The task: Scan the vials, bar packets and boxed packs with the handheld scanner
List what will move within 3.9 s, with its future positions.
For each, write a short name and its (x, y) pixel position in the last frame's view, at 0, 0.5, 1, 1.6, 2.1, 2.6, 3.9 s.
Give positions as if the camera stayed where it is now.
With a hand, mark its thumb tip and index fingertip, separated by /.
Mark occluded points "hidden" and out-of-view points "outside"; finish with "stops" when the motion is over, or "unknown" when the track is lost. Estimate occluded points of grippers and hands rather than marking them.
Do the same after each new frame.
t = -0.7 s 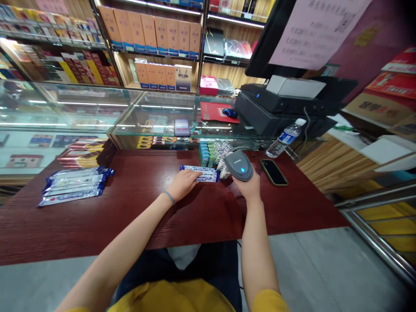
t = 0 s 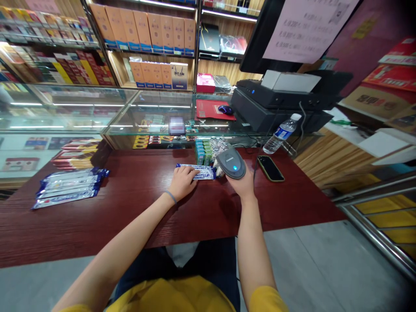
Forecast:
gray handheld barcode scanner: (231, 163) (231, 163) (213, 170) (181, 192) (183, 193) (184, 192) (209, 173)
blue and white bar packet: hidden hidden hidden hidden hidden (78, 186) (156, 144)
blue and white bar packet: (65, 198) (65, 198) (65, 198) (65, 198) (71, 198) (94, 196) (80, 197)
left hand: (196, 180)/(199, 173) (197, 180)/(199, 172) (170, 171)/(171, 164) (96, 193)/(99, 184) (82, 197)/(79, 187) (92, 193)/(93, 185) (155, 147)/(159, 151)
right hand: (224, 173)/(231, 163) (223, 173)/(229, 163) (209, 180)/(213, 166) (187, 197)/(178, 185) (188, 198)/(179, 185) (189, 198)/(180, 185) (205, 181)/(206, 167)

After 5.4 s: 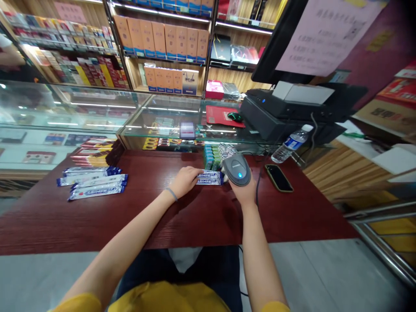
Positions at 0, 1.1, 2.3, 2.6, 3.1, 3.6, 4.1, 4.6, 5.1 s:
gray handheld barcode scanner: (237, 169) (235, 170) (202, 188) (208, 184) (218, 177) (212, 179) (223, 175) (240, 171) (238, 170)
blue and white bar packet: (205, 174) (206, 174) (196, 172) (196, 172) (196, 172) (196, 172) (196, 172) hidden hidden
blue and white bar packet: hidden hidden (98, 182) (108, 176) (180, 159) (180, 164) (181, 162) (202, 173) (203, 173)
left hand: (199, 179)/(204, 174) (196, 177)/(200, 172) (102, 185)/(106, 182) (105, 178)/(108, 178) (176, 160)/(174, 159) (178, 166)/(180, 166) (179, 166)/(181, 163) (195, 182)/(200, 175) (197, 186)/(204, 180)
right hand: (229, 177)/(237, 167) (226, 178)/(236, 167) (200, 196)/(199, 183) (205, 192)/(205, 180) (213, 186)/(218, 173) (212, 188)/(213, 175) (220, 186)/(222, 171) (233, 180)/(238, 168) (232, 181)/(237, 166)

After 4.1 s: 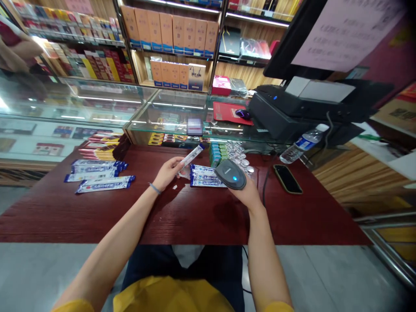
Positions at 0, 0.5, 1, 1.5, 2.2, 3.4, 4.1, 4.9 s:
gray handheld barcode scanner: (231, 174) (249, 170) (247, 169) (239, 173) (215, 185) (226, 176) (225, 177) (229, 175)
blue and white bar packet: (188, 159) (209, 170) (210, 171) (208, 171) (205, 170) stops
blue and white bar packet: (109, 180) (109, 180) (109, 180) (109, 180) (109, 183) (174, 156) (181, 160) (179, 160)
left hand: (186, 162)/(187, 160) (201, 180)/(206, 172) (203, 183)/(211, 178) (195, 175)/(199, 169) (116, 187)/(121, 179) (174, 154)/(183, 155) (186, 161)/(182, 161) (182, 159)/(178, 161)
right hand: (227, 185)/(229, 170) (241, 179)/(246, 167) (239, 180)/(246, 165) (231, 182)/(236, 169) (215, 194)/(212, 180) (222, 186)/(223, 172) (222, 186)/(224, 174) (225, 185)/(229, 172)

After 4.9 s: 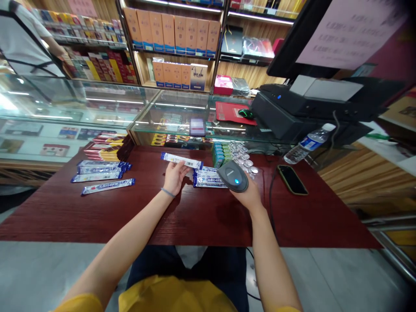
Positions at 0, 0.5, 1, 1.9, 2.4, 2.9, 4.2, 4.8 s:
gray handheld barcode scanner: (233, 176) (251, 171) (256, 171) (254, 171) (225, 184) (220, 187) (227, 176) (249, 170)
blue and white bar packet: (182, 160) (213, 173) (215, 173) (218, 173) (209, 172) stops
blue and white bar packet: (108, 186) (108, 186) (108, 186) (108, 186) (108, 186) (108, 187) (201, 155) (209, 164)
left hand: (185, 160)/(181, 162) (202, 178)/(212, 172) (209, 179)/(217, 173) (207, 174)/(215, 169) (145, 184)/(149, 177) (107, 189)/(110, 182) (198, 158)/(199, 162) (203, 169)/(205, 162)
right hand: (228, 186)/(233, 172) (240, 179)/(249, 168) (243, 178)/(252, 169) (242, 179)/(251, 168) (222, 191)/(222, 180) (219, 194)/(216, 181) (225, 187)/(228, 177) (240, 177)/(250, 168)

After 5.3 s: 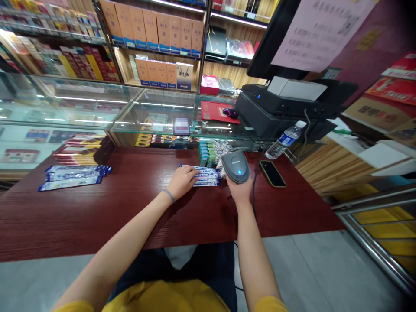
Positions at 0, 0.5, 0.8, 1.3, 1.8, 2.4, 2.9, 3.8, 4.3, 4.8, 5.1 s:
gray handheld barcode scanner: (235, 166) (235, 167) (230, 168) (212, 180) (213, 180) (216, 177) (219, 173) (227, 169) (236, 167) stops
blue and white bar packet: hidden hidden hidden hidden (77, 173) (83, 160) (172, 152) (172, 158) (195, 171) (200, 171) (200, 171)
left hand: (198, 178)/(200, 173) (198, 178)/(201, 173) (183, 169)/(187, 163) (117, 178)/(121, 170) (82, 176)/(85, 166) (95, 163)/(94, 163) (172, 150)/(168, 152) (174, 157)/(173, 156) (196, 175)/(204, 169) (203, 178)/(208, 172) (202, 178)/(208, 171)
right hand: (225, 174)/(234, 166) (224, 174)/(234, 166) (220, 176)/(231, 164) (207, 188)/(209, 175) (206, 188)/(209, 176) (209, 185)/(215, 171) (211, 183)/(218, 166) (219, 178)/(228, 165) (224, 175)/(234, 165) stops

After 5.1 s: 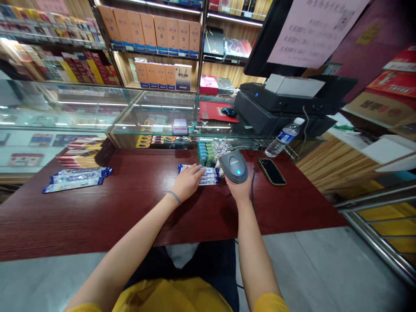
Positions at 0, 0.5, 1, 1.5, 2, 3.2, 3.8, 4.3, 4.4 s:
gray handheld barcode scanner: (233, 166) (209, 175) (191, 190) (192, 190) (201, 183) (214, 172) (235, 164) stops
blue and white bar packet: (198, 170) (188, 171) (188, 171) (188, 171) (188, 171) (188, 171) hidden hidden hidden
blue and white bar packet: (72, 185) (72, 185) (69, 186) (76, 186) (97, 176) (178, 156) (197, 174) (199, 177) (199, 177)
left hand: (201, 177)/(207, 170) (149, 174)/(156, 169) (78, 189)/(84, 182) (78, 188)/(82, 183) (97, 180)/(99, 176) (179, 161)/(180, 153) (197, 179)/(204, 175) (198, 182)/(206, 178) (198, 183)/(206, 179)
right hand: (222, 175)/(232, 164) (205, 186)/(207, 171) (192, 197)/(185, 183) (193, 197)/(185, 181) (199, 191)/(196, 178) (211, 181)/(215, 167) (225, 172)/(233, 165) stops

